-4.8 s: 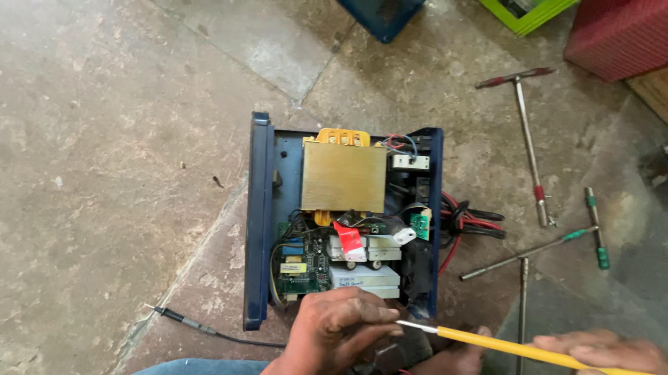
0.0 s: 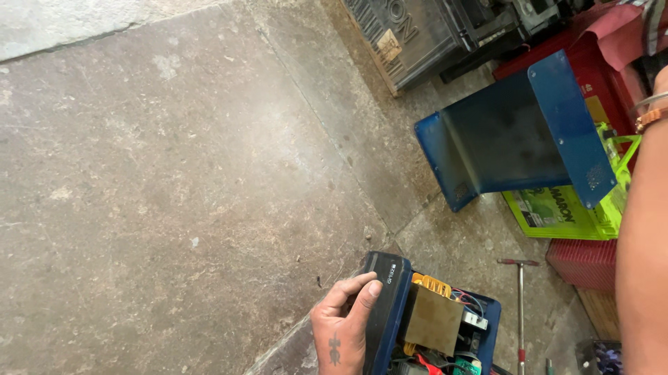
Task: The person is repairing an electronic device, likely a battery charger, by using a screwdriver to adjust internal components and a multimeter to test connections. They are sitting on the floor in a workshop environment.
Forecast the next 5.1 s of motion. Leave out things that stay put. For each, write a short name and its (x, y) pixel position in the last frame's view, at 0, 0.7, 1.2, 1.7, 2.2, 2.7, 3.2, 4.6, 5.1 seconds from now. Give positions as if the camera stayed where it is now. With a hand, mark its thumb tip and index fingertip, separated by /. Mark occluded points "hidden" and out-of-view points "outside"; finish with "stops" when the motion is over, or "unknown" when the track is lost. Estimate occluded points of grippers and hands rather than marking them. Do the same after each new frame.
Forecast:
long yellow screwdriver with green handle: hidden hidden hidden hidden (564, 344) outside outside outside outside
left hand: (375, 285)/(372, 276) (371, 286)/(368, 274) (370, 289)/(366, 276) (368, 289)/(365, 282) (403, 327)/(407, 312) outside outside outside outside

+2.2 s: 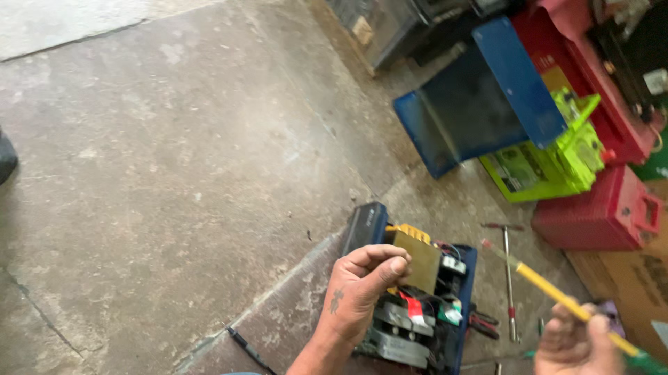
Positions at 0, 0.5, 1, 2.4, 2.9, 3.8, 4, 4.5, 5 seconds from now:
long yellow screwdriver with green handle: (574, 306) outside outside outside outside outside outside outside (568, 363)
small metal screw: hidden (441, 321) (445, 325) (444, 320) (443, 318) (416, 308) (425, 304) (457, 307) (452, 303)
left hand: (397, 263)/(402, 254) (430, 316)/(432, 308) (436, 327)/(438, 317) (435, 324)/(436, 314) (436, 323)/(437, 311) (447, 330)/(448, 304) (441, 320)/(436, 278) (376, 254)/(373, 241) (388, 260)/(383, 237)
right hand: (600, 321)/(590, 319) outside outside outside outside outside outside outside outside

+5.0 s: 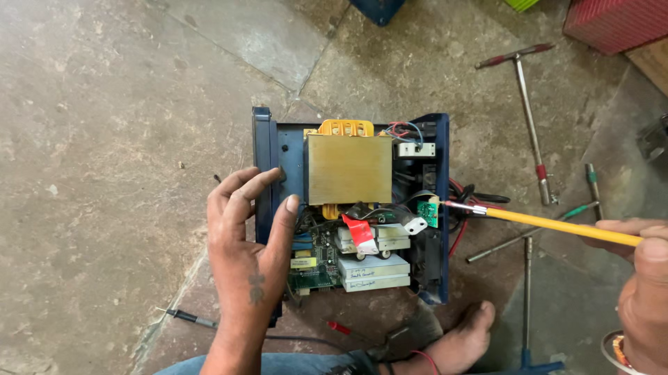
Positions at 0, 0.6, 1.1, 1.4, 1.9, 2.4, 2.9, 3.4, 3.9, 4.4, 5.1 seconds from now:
long yellow screwdriver with green handle: (605, 235) (557, 228) (546, 225) (539, 230) (532, 229) (529, 229) (520, 219) (513, 221) (510, 222) (503, 212) (509, 217)
small metal screw: (441, 202) (416, 209) hidden hidden hidden hidden hidden hidden hidden hidden hidden
left hand: (291, 203)/(274, 174) (301, 210)/(288, 187) (314, 234)/(299, 210) (316, 235)/(302, 209) (319, 235)/(304, 209) (321, 233)/(307, 209) (322, 235)/(308, 210) (319, 232)/(307, 208) (319, 232)/(307, 207) (314, 223)/(302, 198) (301, 198)/(287, 173)
right hand: (652, 254)/(631, 255) (562, 229)/(564, 231) (526, 221)/(531, 215) (506, 222)/(507, 219) (504, 226)/(505, 220) (504, 227)/(504, 222) (494, 218)/(496, 206) (483, 221)/(486, 211) (486, 224)/(488, 210) (488, 219)/(492, 204) (476, 216)/(473, 197)

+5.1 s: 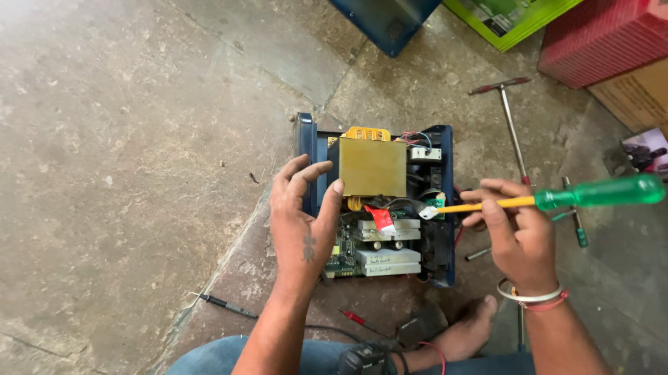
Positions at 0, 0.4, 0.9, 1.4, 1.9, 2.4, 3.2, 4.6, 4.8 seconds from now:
long yellow screwdriver with green handle: (517, 202) (522, 194) (502, 202) (517, 206) (506, 200) (520, 211) (524, 222) (634, 215) (627, 209)
left hand: (338, 185)/(325, 164) (343, 185)/(330, 163) (342, 185)/(330, 163) (343, 187)/(332, 165) (343, 187)/(332, 166) (342, 188)/(331, 166) (224, 159)/(208, 136) (349, 288)/(348, 291) (344, 280)/(342, 283)
right hand: (488, 202)/(484, 187) (491, 197)/(490, 183) (476, 203)/(485, 194) (489, 204)/(496, 185) (491, 209)/(486, 191) (525, 211)/(514, 189) (537, 225)/(521, 199) outside/(654, 206) outside/(665, 213)

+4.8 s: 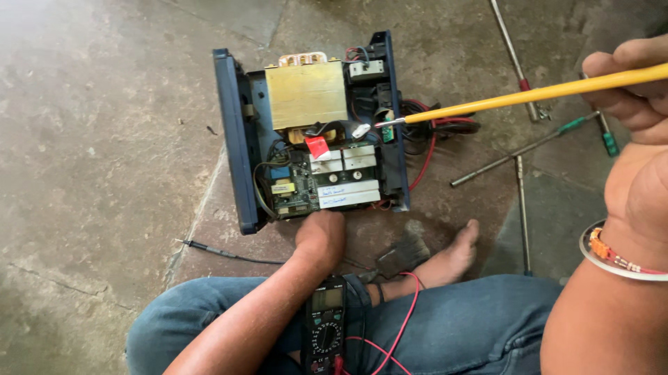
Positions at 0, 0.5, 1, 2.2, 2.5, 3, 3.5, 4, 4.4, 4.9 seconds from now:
long yellow screwdriver with green handle: (574, 87) (553, 95) (550, 90) (515, 93) (512, 96) (510, 95) (508, 96) (495, 97) (476, 101) (473, 103)
left hand: (333, 230)/(334, 233) (353, 196)/(345, 203) (271, 133)/(274, 113) (286, 134)/(302, 129) (288, 134)/(304, 129) (290, 136)/(304, 132) (289, 136)/(303, 131) (285, 135)/(299, 128) (278, 132)/(289, 121) (154, 102)/(164, 87)
right hand: (667, 108)/(630, 82) outside/(639, 83) outside/(632, 83) (614, 98)/(580, 93) (613, 97)/(577, 92) (608, 93)/(569, 93) (605, 92)/(566, 92) (573, 101)/(561, 90) (519, 98)/(542, 87) (538, 107)/(529, 107)

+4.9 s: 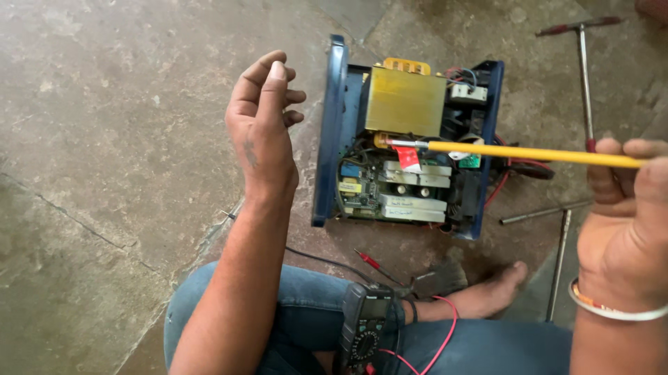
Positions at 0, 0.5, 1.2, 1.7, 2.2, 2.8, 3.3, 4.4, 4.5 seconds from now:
long yellow screwdriver with green handle: (574, 157) (530, 148) (426, 87) (420, 76) (415, 80) (395, 101) (386, 112) (380, 136) (382, 138)
small metal screw: (384, 142) (368, 144) hidden hidden hidden hidden hidden hidden hidden
left hand: (278, 73)/(283, 59) (262, 71)/(268, 58) (272, 65)/(278, 58) (282, 64)/(290, 60) (281, 64)/(290, 61) (346, 119)/(361, 89) (359, 133)/(364, 118) (359, 151)/(358, 134) (363, 157)/(364, 127)
right hand: (648, 180)/(636, 177) (612, 156)/(587, 156) (410, 95)/(434, 52) (407, 87)/(424, 46) (402, 92)/(408, 61) (377, 117)/(401, 72) (364, 114)/(363, 100) (363, 128)/(362, 103) (359, 128)/(362, 101)

